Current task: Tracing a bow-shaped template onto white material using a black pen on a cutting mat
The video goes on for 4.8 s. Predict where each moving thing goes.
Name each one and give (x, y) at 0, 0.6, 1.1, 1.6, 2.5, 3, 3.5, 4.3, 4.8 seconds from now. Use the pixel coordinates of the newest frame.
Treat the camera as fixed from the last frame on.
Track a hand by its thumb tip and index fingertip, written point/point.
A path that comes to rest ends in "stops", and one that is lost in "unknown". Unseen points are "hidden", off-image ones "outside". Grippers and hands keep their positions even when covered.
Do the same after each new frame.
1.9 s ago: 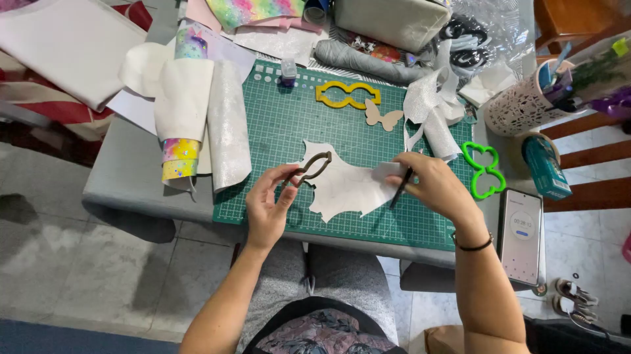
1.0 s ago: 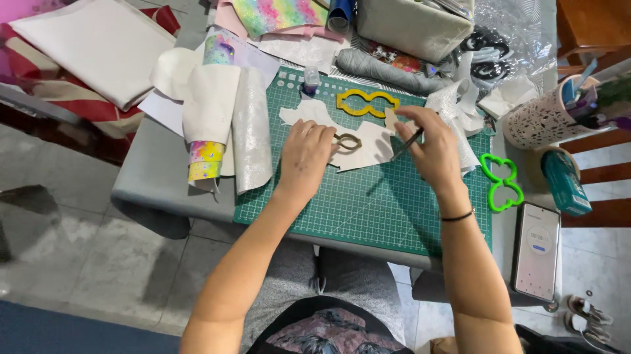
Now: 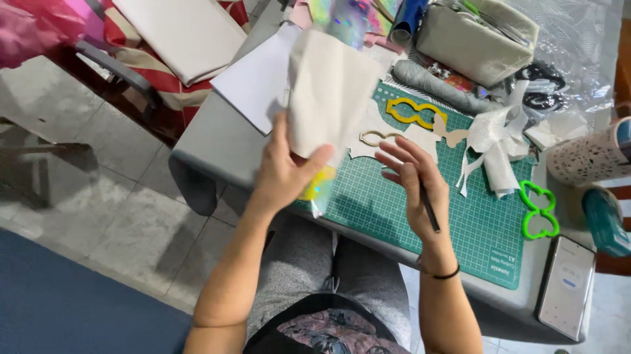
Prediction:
black pen: (426, 203) (457, 209) (494, 228) (509, 245) (438, 289) (475, 261) (487, 272) (461, 236) (514, 281)
rainbow sheet with white backing: (320, 157) (453, 169) (463, 194) (491, 197) (425, 202) (395, 221) (391, 221) (362, 216) (382, 212)
pink dotted sheet with white backing: (330, 96) (411, 148) (344, 147) (292, 97) stops
left hand: (334, 153)/(295, 110) (393, 170)/(414, 181) (301, 150)/(313, 145) (284, 145)/(292, 102) (428, 224)/(419, 195) (411, 176)/(412, 212) (356, 172)/(386, 198) (288, 161)/(333, 156) (235, 239)/(237, 215)
right hand: (407, 163)/(397, 138) (443, 176)/(428, 161) (480, 192)/(454, 176) (505, 201)/(482, 183) (396, 277)/(392, 261) (451, 234)/(448, 224) (460, 241)/(486, 236) (452, 235)/(524, 205) (530, 244)/(517, 233)

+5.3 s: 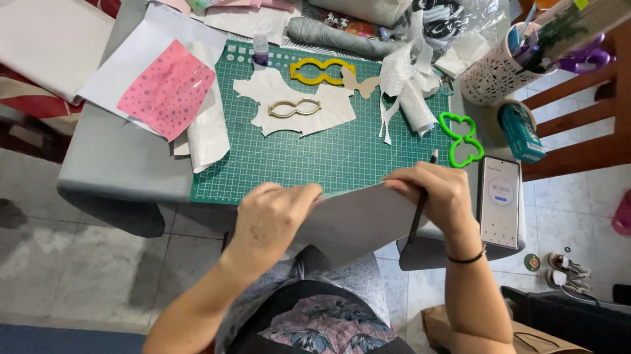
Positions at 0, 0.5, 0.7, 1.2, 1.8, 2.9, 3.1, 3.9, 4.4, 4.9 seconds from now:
black pen: (422, 200) (381, 162) (384, 152) (389, 81) (405, 172) (416, 175) (415, 175) (415, 176) (395, 134) (395, 141)
rainbow sheet with white backing: (345, 221) (328, 195) (321, 186) (318, 187) stops
beige butterfly-shaped bow template: (360, 84) (360, 84) (360, 84) (362, 77) (375, 165) (373, 164) stops
left hand: (321, 197)/(318, 195) (317, 164)/(325, 149) (367, 201)/(369, 176) (345, 205)/(360, 182) (355, 200)/(360, 186) (367, 190)/(371, 166) (373, 193)/(373, 167) (383, 194)/(382, 167) (380, 197)/(380, 171) (378, 200)/(380, 174)
right hand: (386, 178)/(387, 180) (361, 143)/(368, 141) (362, 140)/(368, 136) (374, 83)/(377, 81) (389, 157)/(386, 153) (381, 179)/(395, 154) (380, 179)/(395, 154) (386, 179)/(395, 155) (375, 142)/(383, 134) (375, 142)/(387, 142)

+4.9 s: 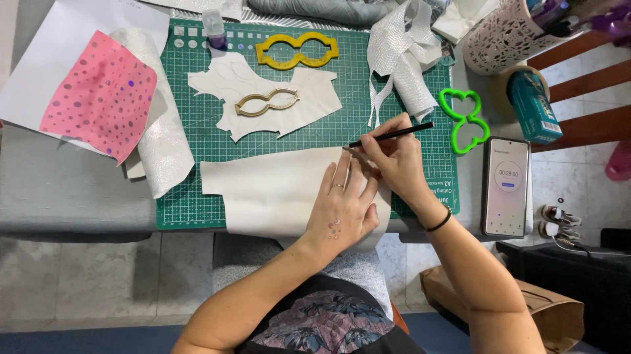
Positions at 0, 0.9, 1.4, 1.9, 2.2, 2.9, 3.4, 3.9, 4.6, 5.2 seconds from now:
black pen: (389, 135) (403, 151) (412, 139) (432, 135) (437, 137) (459, 141) (438, 149) (440, 149) (448, 150) (436, 160)
beige butterfly-shaped bow template: (362, 160) (362, 162) (364, 163) (366, 161) (369, 162) (372, 157) stops
left hand: (374, 204)/(375, 175) (374, 204)/(374, 173) (373, 203)/(377, 169) (372, 201)/(381, 167) (370, 202)/(379, 166) (373, 194)/(381, 170) (370, 191)/(377, 171) (371, 192)/(382, 169) (367, 196)/(379, 172) (364, 194)/(380, 172)
right hand: (366, 137)/(380, 135) (375, 154)/(390, 152) (384, 145)/(399, 140) (407, 132)/(418, 133) (416, 133)/(426, 135) (430, 134)/(443, 126) (408, 147)/(424, 147) (411, 145)/(425, 147) (416, 143)/(430, 146) (407, 153)/(421, 156)

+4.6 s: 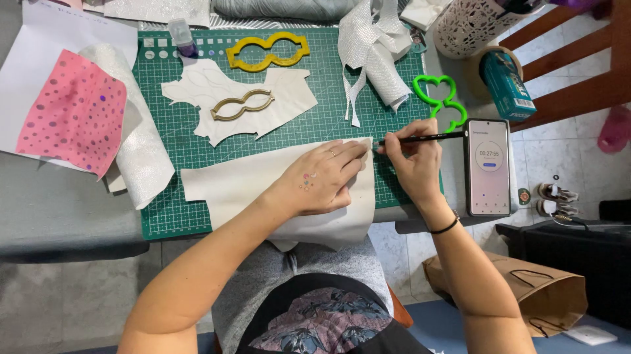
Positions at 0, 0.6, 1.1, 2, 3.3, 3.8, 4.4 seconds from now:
black pen: (424, 138) (413, 148) (409, 155) (400, 162) (376, 168) (415, 157) (388, 171)
left hand: (348, 189)/(358, 165) (345, 188)/(360, 165) (345, 189)/(361, 164) (347, 169)/(357, 166) (340, 168)/(353, 166) (346, 169)/(356, 165) (364, 190)/(357, 166)
right hand: (392, 133)/(406, 135) (385, 144)/(398, 146) (378, 154)/(395, 154) (366, 165)/(382, 163) (345, 172)/(358, 167) (372, 151)/(388, 150) (377, 158)/(367, 157)

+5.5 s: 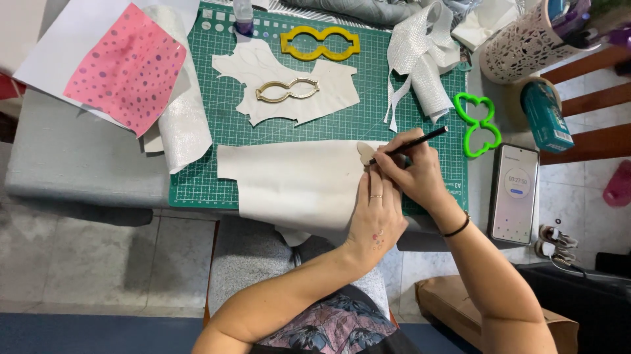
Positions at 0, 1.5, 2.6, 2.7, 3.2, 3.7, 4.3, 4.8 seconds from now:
black pen: (408, 145) (404, 134) (424, 169) (431, 176) (399, 174) (396, 182) (392, 184) (400, 185)
beige butterfly-shaped bow template: (373, 155) (375, 158) (386, 167) (389, 175) (338, 165) (338, 160) (338, 157) (343, 160)
left hand: (395, 207)/(389, 180) (401, 212)/(391, 181) (328, 202)/(327, 165) (328, 202)/(328, 166) (331, 171)/(318, 166) (323, 159)/(307, 172) (328, 153)/(313, 160) (328, 163)/(333, 160)
right hand: (381, 155)/(397, 148) (377, 138)/(394, 133) (393, 179)/(410, 154) (401, 173)/(410, 165) (368, 159)/(366, 146) (364, 171)/(363, 160) (357, 173)/(357, 158) (379, 176)/(368, 167)

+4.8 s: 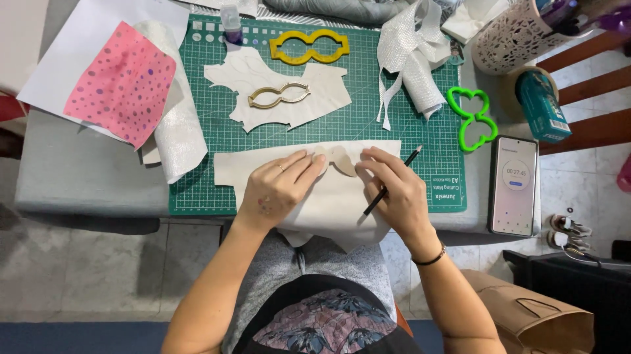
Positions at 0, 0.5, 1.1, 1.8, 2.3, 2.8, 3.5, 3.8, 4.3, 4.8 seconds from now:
black pen: (391, 181) (387, 186) (394, 182) (383, 186) (383, 187) (407, 183) (368, 130) (365, 134) (371, 134) (382, 137)
left hand: (317, 164)/(323, 160) (322, 168)/(319, 155) (326, 167)/(321, 152) (325, 168)/(318, 157) (321, 168)/(314, 160) (337, 196)/(343, 166) (338, 203)/(339, 164) stops
right hand: (370, 173)/(358, 165) (364, 178)/(353, 171) (372, 174)/(359, 164) (360, 179)/(348, 172) (360, 180)/(347, 173) (406, 166)/(385, 156) (345, 137)/(358, 131) (339, 140)/(355, 134) (351, 134)/(363, 131) (363, 134)/(374, 134)

